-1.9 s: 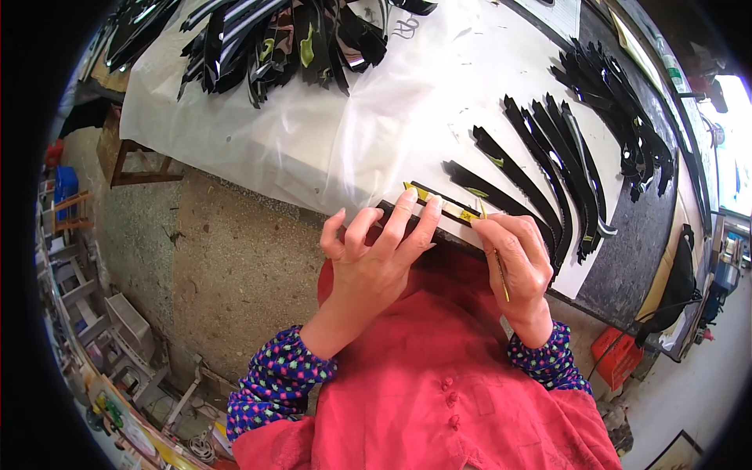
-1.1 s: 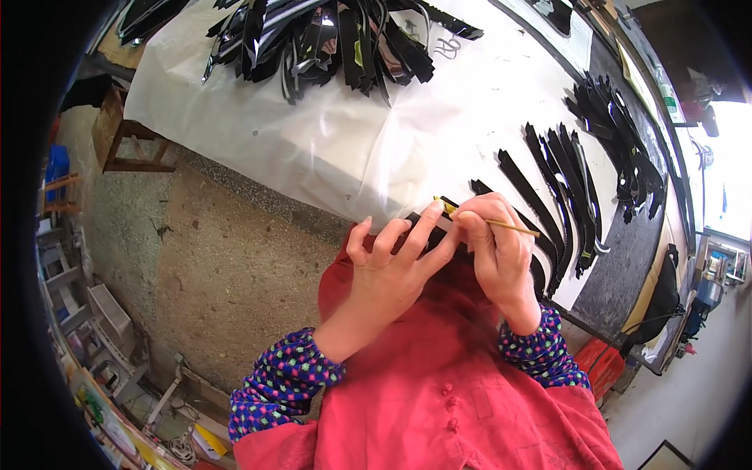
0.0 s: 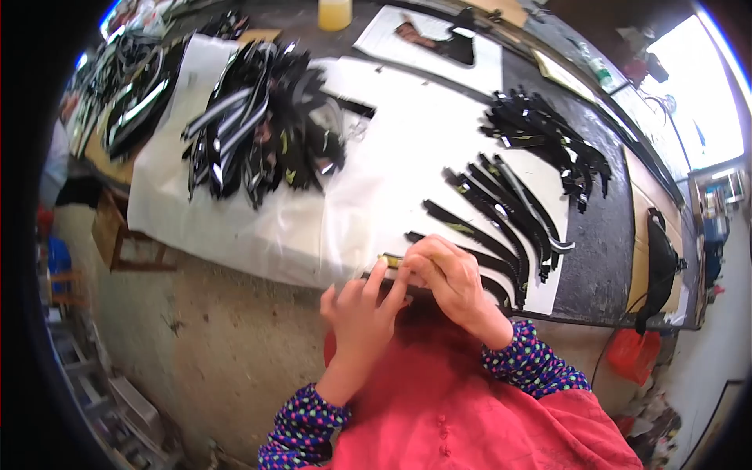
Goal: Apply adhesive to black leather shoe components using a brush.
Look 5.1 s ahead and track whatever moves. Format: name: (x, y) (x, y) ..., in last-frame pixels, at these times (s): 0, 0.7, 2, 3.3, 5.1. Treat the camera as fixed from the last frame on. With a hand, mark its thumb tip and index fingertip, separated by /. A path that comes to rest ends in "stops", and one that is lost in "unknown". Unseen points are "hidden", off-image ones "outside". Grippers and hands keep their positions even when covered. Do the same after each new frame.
small yellow and white template strip: (396, 262) (397, 250) (584, 268) stops
bunch of curved black leather strips: (499, 223) (499, 223) (496, 229) (498, 232) (563, 132)
left hand: (398, 298)/(404, 272) (378, 256)/(367, 226) (456, 270)/(471, 236) (473, 242)/(499, 199) (517, 126)/(527, 118)
right hand: (412, 262)/(408, 257) (419, 256)/(416, 247) (497, 285)/(518, 272) (511, 252)/(538, 230) (594, 171)/(596, 167)

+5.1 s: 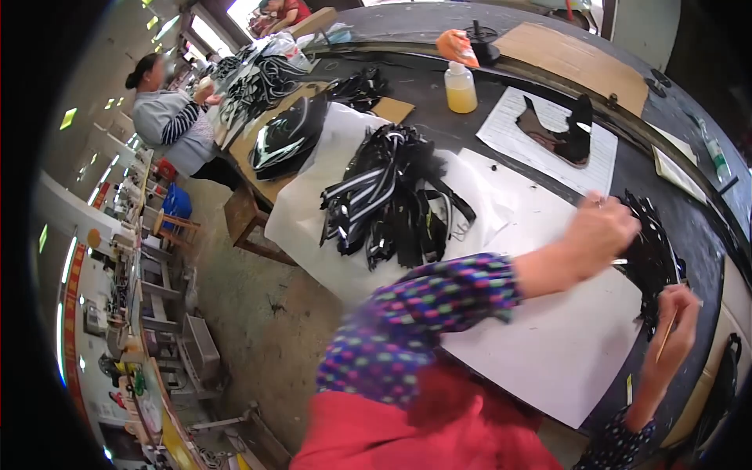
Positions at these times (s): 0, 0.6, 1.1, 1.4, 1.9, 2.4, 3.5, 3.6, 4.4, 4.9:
thin golden brush stick: (666, 335) (432, 205) hidden hidden hidden (726, 190) hidden hidden (544, 346) (598, 348)
bundle of black and grey leather strips: hidden hidden (447, 217) (440, 216) (516, 98) (663, 187) (540, 333) (538, 329) (517, 321) (553, 339)
left hand: (609, 239)/(620, 230) (367, 198)/(381, 170) (373, 209)/(398, 190) (426, 217)/(409, 187) (428, 231)/(427, 199) (408, 214)/(416, 191) (508, 346)/(506, 293) (512, 346)/(510, 289) (516, 400)/(507, 366) (511, 267)/(523, 254)
right hand: (666, 299)/(669, 295) (405, 213)/(429, 188) (426, 202)/(432, 195) (428, 199)/(431, 193) (509, 90)/(505, 84) (677, 193)/(662, 148) (561, 324)/(561, 299) (552, 331)/(552, 305) (518, 331)/(532, 332) (581, 348)/(599, 341)

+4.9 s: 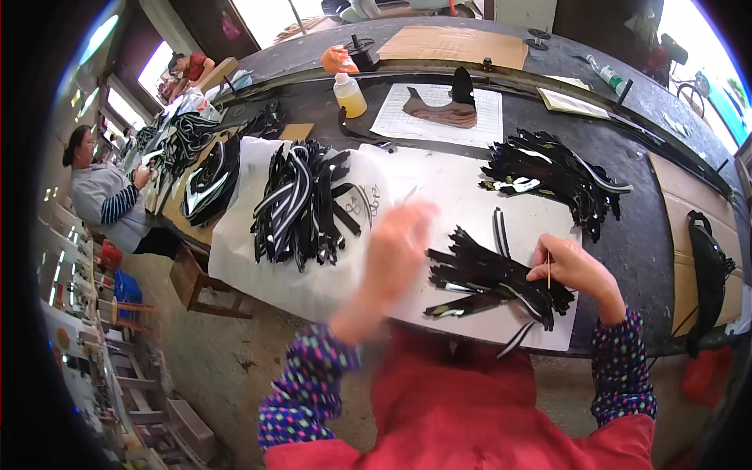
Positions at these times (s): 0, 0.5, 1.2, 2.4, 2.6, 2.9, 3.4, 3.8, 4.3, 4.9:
thin golden brush stick: (549, 270) (539, 281) (524, 299) (522, 250) (534, 247) (531, 258) (541, 241) (522, 271) (524, 258) (535, 256)
bundle of black and grey leather strips: (499, 280) (494, 278) (491, 275) (507, 269) (512, 271) (508, 280) (514, 284) (511, 288) (506, 288) (503, 293)
left hand: (426, 222)/(433, 206) (357, 111)/(354, 110) (486, 343)/(502, 322) (494, 299)/(501, 269) (491, 294)/(498, 262) (481, 290)/(498, 264) (473, 293)/(500, 271) (472, 295)/(495, 278) (479, 296)/(491, 282) (454, 307)/(471, 295)
right hand: (531, 277)/(546, 264) (523, 328)/(520, 310) (510, 285)/(524, 289) (521, 251)/(523, 243) (517, 242)/(521, 232) (507, 248)/(505, 249) (518, 244)/(524, 229) (499, 260)/(494, 254) (508, 256)/(518, 240) (510, 253)/(508, 230)

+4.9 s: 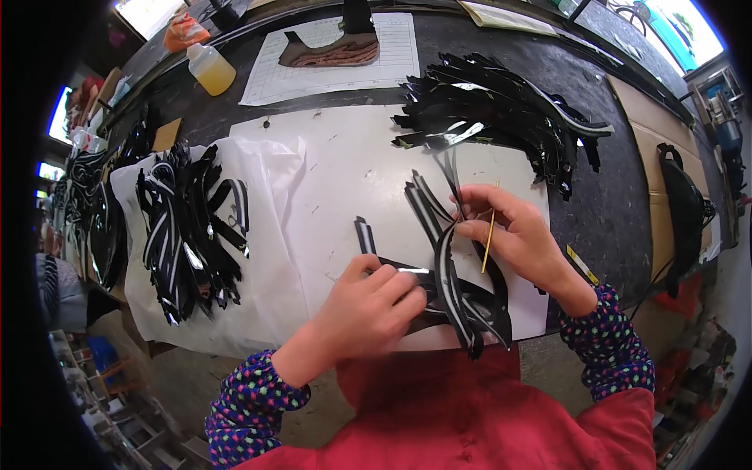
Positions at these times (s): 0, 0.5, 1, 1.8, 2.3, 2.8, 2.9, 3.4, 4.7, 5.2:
thin golden brush stick: (490, 231) (484, 225) (455, 204) (464, 201) (462, 202) (528, 174) (548, 174) (465, 222) (505, 304) (498, 206)
bundle of black and grey leather strips: (456, 288) (461, 286) (446, 281) (464, 286) (465, 284) (482, 281) (485, 281) (439, 283) (448, 308) (468, 286)
left hand: (398, 313)/(415, 297) (444, 224)/(424, 215) (359, 248)/(329, 203) (438, 227)/(443, 209) (426, 237)/(453, 213) (425, 237)/(449, 219) (423, 236)/(447, 219) (393, 226)/(361, 185) (385, 286)/(296, 216) (452, 251)/(470, 211)
right hand: (456, 233)/(447, 201) (462, 213)/(457, 177) (440, 211)/(441, 180) (447, 195)/(446, 190) (449, 192)/(440, 183) (510, 147)/(503, 135) (529, 142)/(522, 128) (453, 218)/(442, 205) (479, 309)/(471, 278) (483, 198)/(489, 187)

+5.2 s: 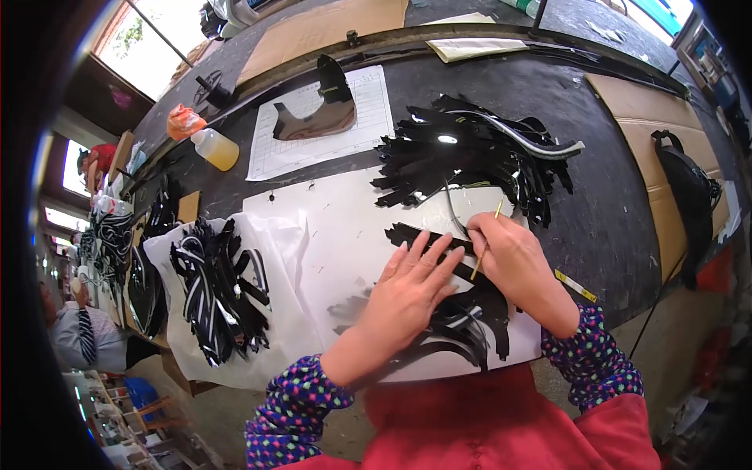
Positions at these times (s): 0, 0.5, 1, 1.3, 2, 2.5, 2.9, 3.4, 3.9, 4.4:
thin golden brush stick: (485, 241) (492, 249) (491, 249) (609, 286) (603, 305) (474, 240) (468, 249) (469, 250) (480, 265) (477, 267)
small yellow and white template strip: (576, 286) (576, 286) (576, 286) (575, 284) (579, 301) (433, 233) (433, 239) stops
single curved black leather strip: (461, 217) (459, 252) (453, 253) (463, 260) stops
left hand: (446, 287)/(458, 249) (448, 317)/(457, 275) (431, 298)/(444, 266) (407, 281)/(421, 261) (421, 289)/(427, 246) (420, 288)/(422, 245) (416, 288)/(422, 247) (417, 288)/(422, 249) (418, 287)/(422, 247) (415, 285)/(428, 244)
right hand: (470, 236)/(475, 224) (480, 254)/(469, 238) (484, 259)/(473, 243) (583, 283)/(589, 266) (589, 305)/(593, 300) (460, 241)/(451, 230) (460, 247)/(445, 229) (463, 251)/(443, 229) (468, 263)/(455, 239) (471, 268)/(454, 243)

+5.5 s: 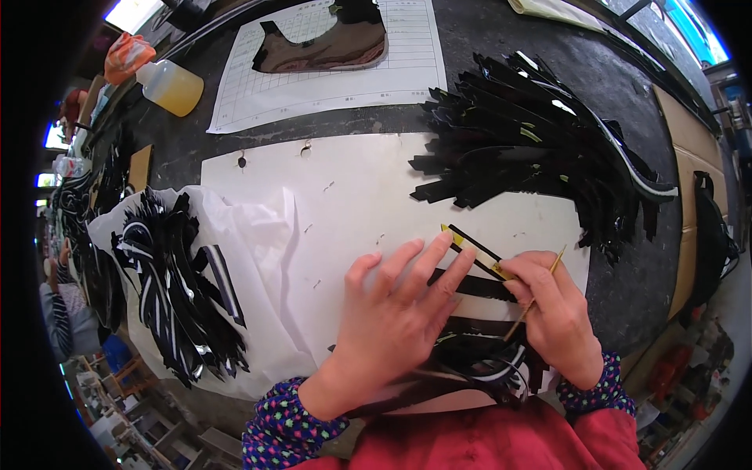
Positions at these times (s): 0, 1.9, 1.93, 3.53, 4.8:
thin golden brush stick: (535, 294) (518, 264) (517, 264) (508, 298) (516, 311)
small yellow and white template strip: (478, 253) (474, 234) (473, 234) (452, 276) (455, 276)
single curved black leather strip: (493, 266) (494, 250) (493, 250) (482, 243) (482, 243)
left hand: (441, 300)/(469, 252) (406, 313)/(432, 278) (403, 317)/(430, 283) (403, 329)/(431, 289) (395, 322)/(435, 284)
right hand: (514, 284)/(512, 257) (488, 253)/(493, 237) (489, 253)/(493, 237) (478, 282)/(475, 272) (491, 289)/(492, 278)

